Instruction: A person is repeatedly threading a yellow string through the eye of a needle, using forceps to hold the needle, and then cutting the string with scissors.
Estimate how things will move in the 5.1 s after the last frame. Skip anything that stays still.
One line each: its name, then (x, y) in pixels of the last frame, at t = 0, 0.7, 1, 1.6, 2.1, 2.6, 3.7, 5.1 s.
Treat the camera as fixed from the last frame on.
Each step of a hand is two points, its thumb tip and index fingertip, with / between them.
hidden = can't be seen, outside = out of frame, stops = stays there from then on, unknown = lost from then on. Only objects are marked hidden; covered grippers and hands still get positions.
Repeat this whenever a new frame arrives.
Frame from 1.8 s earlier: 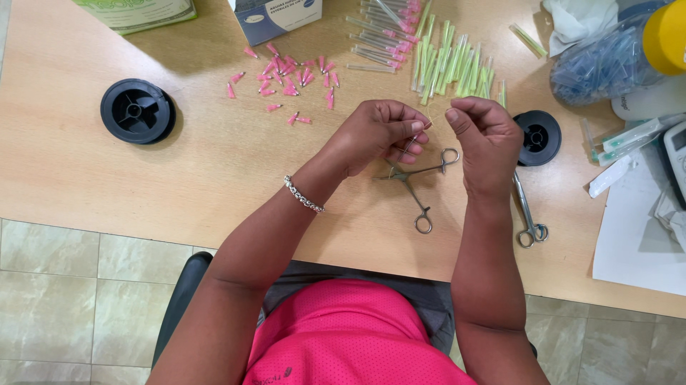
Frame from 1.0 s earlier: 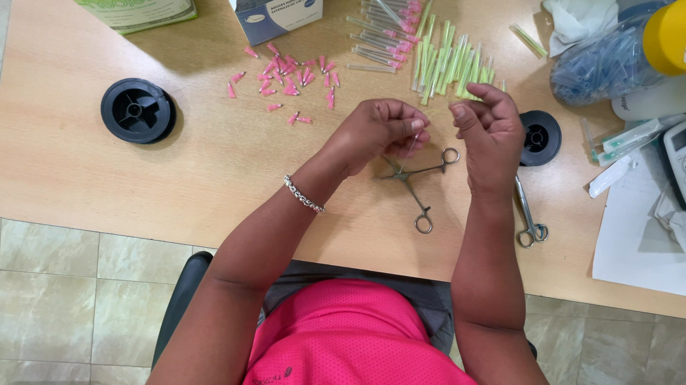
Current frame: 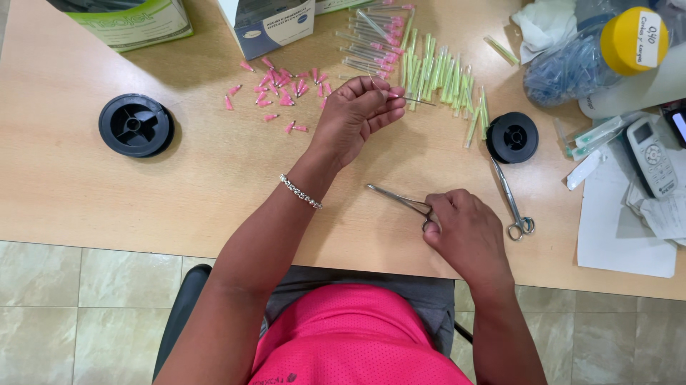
metal forceps: (407, 202) (391, 134) (395, 134) (399, 133) (400, 134) (404, 134) (409, 137) (401, 138)
thin metal needle: (418, 101) (409, 84) (414, 90) (420, 92) (421, 93) (423, 91) (425, 95) (419, 98)
pink plastic needle hub: (391, 95) (382, 84) (389, 88) (393, 89) (396, 91) (398, 92) (402, 97) (396, 100)
left hand: (387, 91)/(386, 85) (376, 84)/(372, 77) (382, 86)/(378, 80) (386, 89)/(383, 82) (395, 90)/(395, 89) (397, 91)/(397, 94) (402, 95)/(404, 99) (394, 95)/(396, 101)
right hand: (432, 224)/(430, 197) (370, 170)/(376, 160) (375, 168)/(380, 162) (378, 167)/(385, 166) (379, 164)/(389, 165) (383, 165)/(392, 165) (384, 160)/(397, 168) (379, 163)/(387, 176)

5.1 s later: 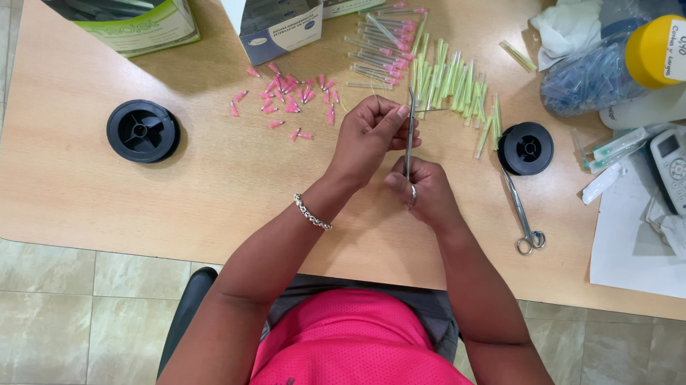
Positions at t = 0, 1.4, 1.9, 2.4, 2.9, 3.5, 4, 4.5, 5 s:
metal forceps: (409, 148) (408, 174) (410, 186) stops
thin metal needle: (429, 110) (428, 92) (447, 120) (454, 141) hidden hidden hidden (417, 147) (418, 157)
yellow string: hidden hidden hidden (446, 138) (377, 85) (514, 159) (524, 165) (424, 141) (425, 148)
pink plastic needle hub: (405, 111) (402, 101) (420, 123) (434, 138) (129, 45) hidden hidden hidden hidden
left hand: (403, 107)/(405, 113) (397, 95)/(402, 101) (419, 118)/(422, 125) (431, 131)/(433, 140) (130, 45)/(135, 47) (316, 108)/(310, 80) (402, 155)/(398, 154) (416, 152)/(415, 145) (418, 163)/(418, 155)
right hand: (385, 174)/(394, 187) (416, 214)/(435, 185) (428, 162)/(439, 150) (457, 138)/(456, 143) (631, 138)/(637, 138) (431, 142)/(435, 141) (413, 155)/(417, 152) (440, 137)/(429, 138) (434, 137)/(431, 139)

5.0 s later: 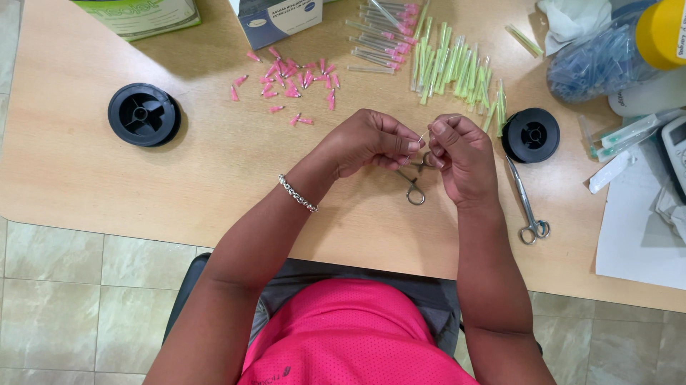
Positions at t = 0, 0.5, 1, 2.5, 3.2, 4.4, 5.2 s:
metal forceps: (408, 178) (408, 178) (408, 178) (423, 158) (417, 143) (418, 143) (412, 149)
thin metal needle: (417, 144) (416, 145) (418, 145) (405, 101) (415, 127) (413, 121) (402, 106)
yellow string: (424, 135) (422, 138) (426, 137) hidden hidden (438, 120) (430, 127)
left hand: (417, 150)/(417, 142) (417, 151)/(417, 143) (417, 151)/(417, 143) (399, 108)/(400, 100) (409, 132)/(413, 123) (407, 132)/(411, 121) (396, 115)/(402, 106)
right hand: (434, 124)/(431, 126) (426, 129)/(426, 134) (430, 127)/(430, 130) (417, 217)/(398, 181) (453, 196)/(390, 180) (412, 175)/(410, 195) (444, 192)/(392, 194)

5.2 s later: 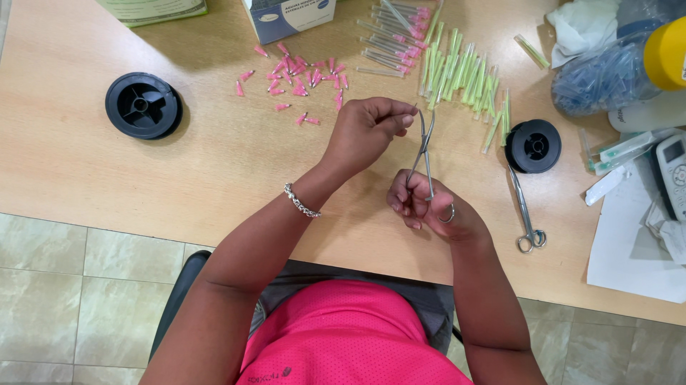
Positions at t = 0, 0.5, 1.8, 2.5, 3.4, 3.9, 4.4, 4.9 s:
thin metal needle: (416, 111) (425, 136) (425, 135) (425, 132) (413, 116) (412, 120) stops
yellow string: (443, 134) (448, 147) (451, 133) (454, 134) (416, 150) stops
left hand: (409, 119)/(416, 111) (417, 139)/(424, 134) (418, 140)/(422, 131) (418, 141)/(424, 131) (407, 123)/(413, 116) (405, 128)/(414, 120) stops
right hand: (457, 200)/(399, 198) (460, 191)/(406, 197) (462, 184)/(404, 197) (450, 182)/(422, 203) (403, 203)/(418, 203) (400, 199)/(418, 204) (401, 204)/(417, 208) (397, 200)/(415, 207)

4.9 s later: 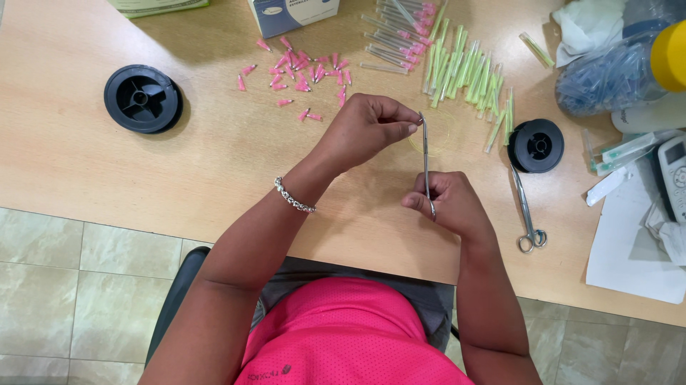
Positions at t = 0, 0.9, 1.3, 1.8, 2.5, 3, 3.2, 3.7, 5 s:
metal forceps: (427, 163) (427, 163) (428, 161) (405, 187) (406, 193) stops
thin metal needle: (419, 121) (420, 122) (422, 125) (409, 97) (421, 127) (424, 119) (408, 130) hidden hidden
yellow string: (422, 151) (420, 151) (421, 148) (428, 132) (427, 125) (426, 118) (412, 118) (431, 138) (425, 115)
left hand: (412, 128)/(420, 120) (414, 128)/(422, 119) (415, 126)/(424, 118) (402, 106)/(404, 94) (414, 137)/(418, 130) (420, 133)/(428, 123) (410, 104)/(421, 86) (421, 153)/(436, 133) (418, 137)/(435, 109)
right hand: (400, 198)/(417, 205) (402, 202)/(418, 207) (397, 197)/(413, 202) (412, 235)/(432, 167) (429, 120)/(431, 118) (428, 119)/(429, 114) (405, 135)/(408, 133) (440, 126)/(441, 122) (426, 133)/(426, 133)

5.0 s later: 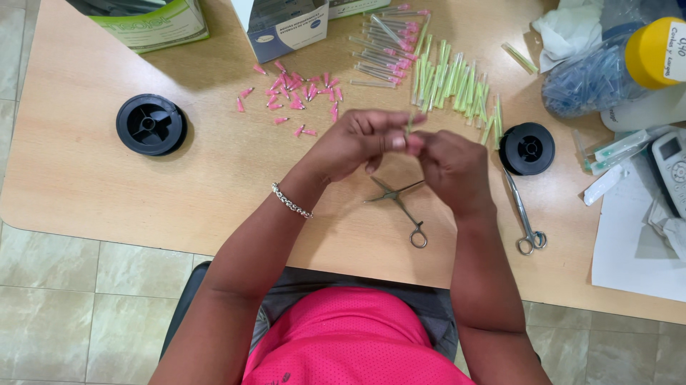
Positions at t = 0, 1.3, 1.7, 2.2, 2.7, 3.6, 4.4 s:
thin metal needle: hidden hidden hidden hidden hidden (403, 161) (410, 137)
yellow string: (409, 124) (411, 110) (408, 108) (412, 113) (408, 123) (404, 160) (410, 137)
left hand: (405, 144)/(419, 117) (411, 131)/(419, 106) (406, 128)/(413, 100) (404, 135)/(416, 121) (398, 141)/(413, 129) (401, 172)/(406, 147) (401, 144)/(409, 132)
right hand: (411, 141)/(412, 141) (413, 130)/(412, 133) (415, 132)/(412, 141) (409, 138)/(408, 146) (411, 141)/(411, 148) (402, 172)/(402, 154) (419, 133)/(419, 133)

